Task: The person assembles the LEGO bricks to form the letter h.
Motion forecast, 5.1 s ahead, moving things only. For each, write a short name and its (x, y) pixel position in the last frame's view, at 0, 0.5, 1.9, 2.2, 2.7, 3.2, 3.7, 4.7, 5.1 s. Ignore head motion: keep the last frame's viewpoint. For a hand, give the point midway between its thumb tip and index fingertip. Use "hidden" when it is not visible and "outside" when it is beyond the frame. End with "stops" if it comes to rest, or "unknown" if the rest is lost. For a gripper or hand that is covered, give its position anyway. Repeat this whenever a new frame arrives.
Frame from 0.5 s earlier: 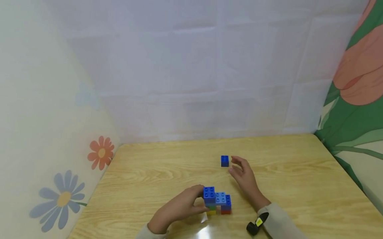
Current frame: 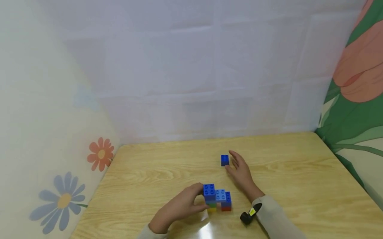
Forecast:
dark blue square LEGO brick: (225, 160) (225, 160) (220, 157) (213, 160) (204, 168) stops
multicolored LEGO assembly: (216, 198) (214, 191) (210, 184) stops
left hand: (198, 198) (195, 191) (193, 185) stops
right hand: (214, 157) (213, 159) (212, 155) (205, 158) (195, 166) (195, 168) stops

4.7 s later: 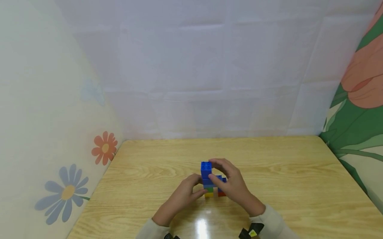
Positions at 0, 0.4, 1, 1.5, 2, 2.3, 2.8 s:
right hand: (197, 167) (197, 168) (197, 168) (196, 168) (196, 168) (197, 168) (211, 165)

